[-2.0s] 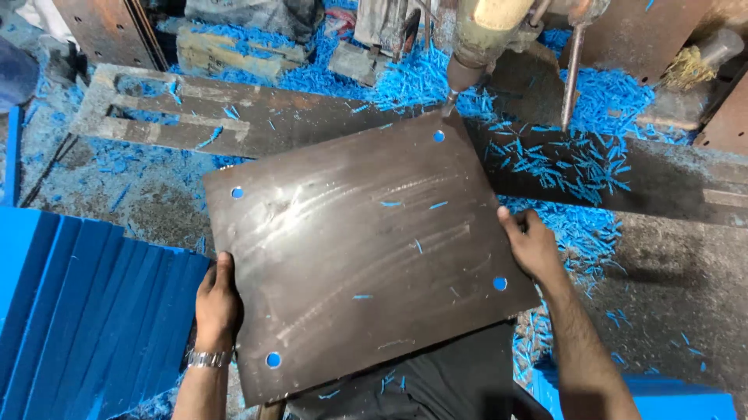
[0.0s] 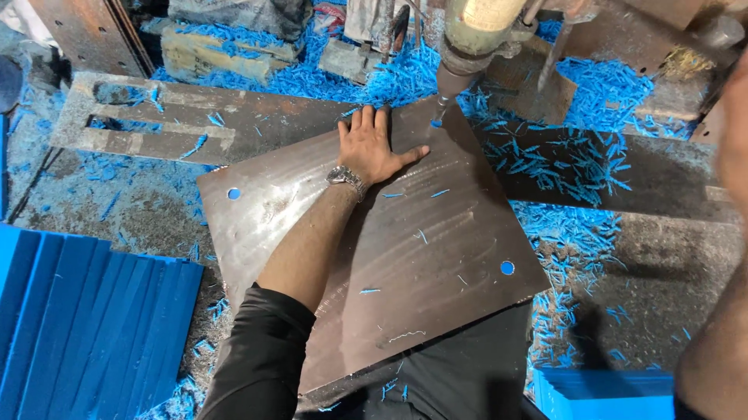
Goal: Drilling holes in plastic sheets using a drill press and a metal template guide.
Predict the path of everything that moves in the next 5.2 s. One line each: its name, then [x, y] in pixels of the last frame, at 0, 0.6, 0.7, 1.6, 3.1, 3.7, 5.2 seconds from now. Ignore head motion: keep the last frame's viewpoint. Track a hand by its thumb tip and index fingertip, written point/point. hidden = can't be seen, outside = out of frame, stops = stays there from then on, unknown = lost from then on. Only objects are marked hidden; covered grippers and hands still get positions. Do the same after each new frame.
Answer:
drill press feed handle with black knob: hidden [636, 68] [636, 73] [611, 93] [608, 94] [600, 92] [586, 94]

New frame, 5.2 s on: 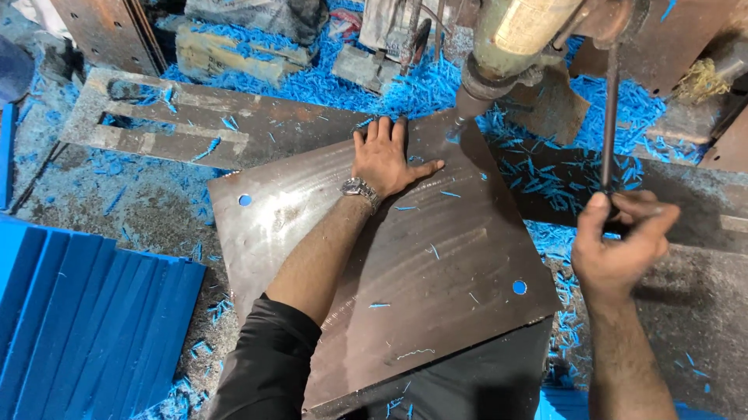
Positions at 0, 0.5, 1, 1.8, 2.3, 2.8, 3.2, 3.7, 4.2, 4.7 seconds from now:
drill press feed handle with black knob: [610, 123] [608, 130] [602, 122] [597, 127] [595, 123] [594, 118] [587, 117] [584, 122] [587, 119] [583, 113]
right hand: [601, 200]/[626, 208] [596, 202]/[617, 208] [584, 201]/[608, 203] [570, 195]/[587, 191] [557, 188]/[577, 205] [557, 183]/[574, 189] [550, 178]/[571, 183] [543, 170]/[572, 168] [543, 165]/[571, 165] [539, 156]/[571, 158]

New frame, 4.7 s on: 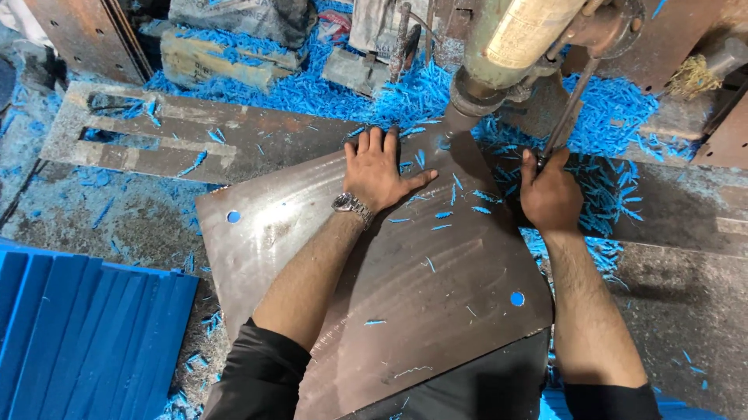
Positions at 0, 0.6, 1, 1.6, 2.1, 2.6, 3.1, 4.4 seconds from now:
drill press feed handle with black knob: [568, 112] [561, 108] [555, 101] [551, 93] [547, 89] [544, 85] [541, 82] [536, 74]
right hand: [526, 157]/[558, 158] [524, 145]/[558, 147] [520, 138]/[553, 139] [515, 124]/[549, 125] [517, 109]/[550, 111] [519, 105]/[551, 105] [516, 92]/[550, 87] [547, 41]/[532, 25]

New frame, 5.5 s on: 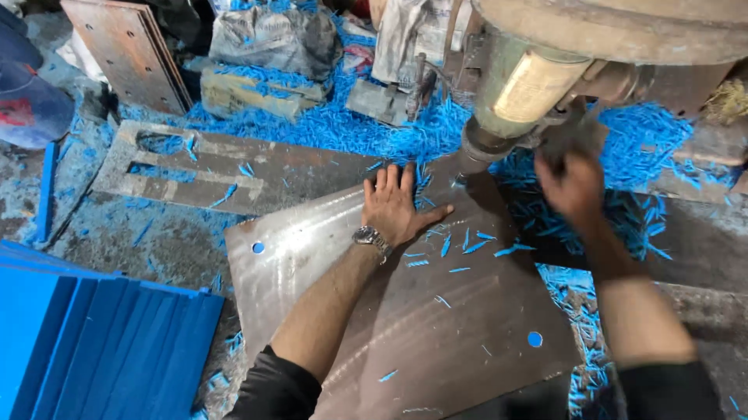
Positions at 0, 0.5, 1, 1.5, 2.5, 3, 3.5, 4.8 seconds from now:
brown metal template with blue plastic sheets clamped under it: [395, 308] [383, 309] [380, 350] [376, 354] [300, 308] [313, 306] [335, 368] [400, 352]
drill press feed handle with black knob: [575, 117] [665, 75] [610, 226] stops
left hand: [447, 213]/[409, 167] [444, 217]/[402, 169] [515, 315]/[487, 244] outside [168, 339]/[171, 333] [194, 296]/[180, 309] [215, 336]/[218, 324] [283, 302]/[275, 294]
right hand: [540, 162]/[556, 172] outside [746, 371]/[673, 374] [543, 394]/[565, 399] [438, 375]/[453, 337] [423, 375]/[448, 326] outside outside

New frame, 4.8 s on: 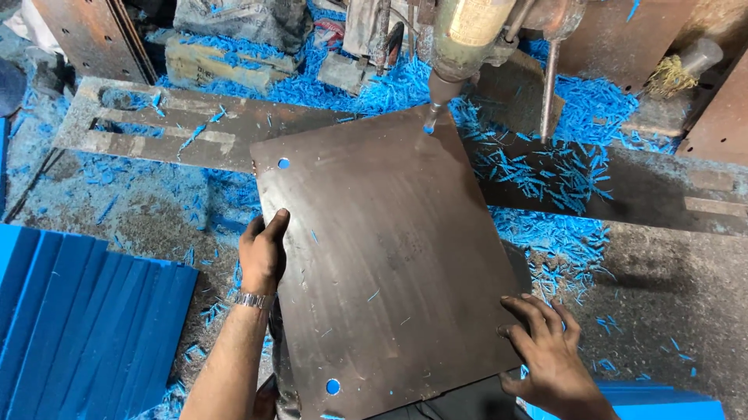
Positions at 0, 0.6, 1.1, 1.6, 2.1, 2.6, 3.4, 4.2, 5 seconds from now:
drill press feed handle with black knob: [549, 91] [549, 91] [549, 91] [582, 88] [614, 86] [593, 97] [588, 102] [579, 105] [569, 103]
left hand: [280, 215]/[270, 218] [306, 204]/[264, 179] [414, 155]/[382, 122] stops

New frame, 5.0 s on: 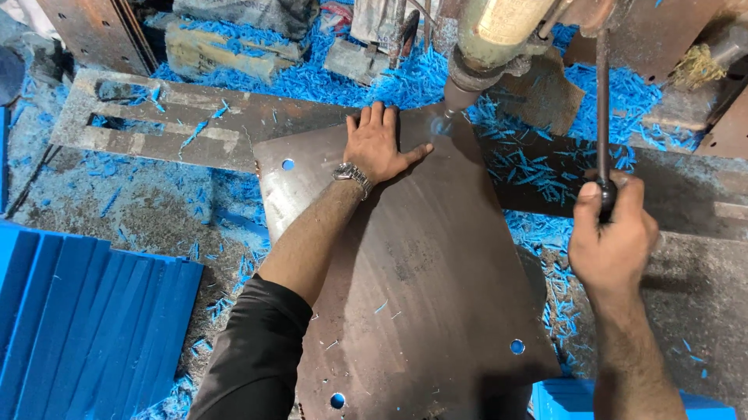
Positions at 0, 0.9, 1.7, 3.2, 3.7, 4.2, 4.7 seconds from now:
drill press feed handle with black knob: [603, 107] [596, 117] [582, 115] [569, 103] [567, 90] [563, 85] [557, 78]
right hand: [589, 188]/[599, 180] [574, 192]/[583, 182] [549, 182]/[567, 180] [528, 147]/[560, 141] [528, 129]/[557, 124] [525, 115]/[554, 112] [522, 105]/[554, 100]

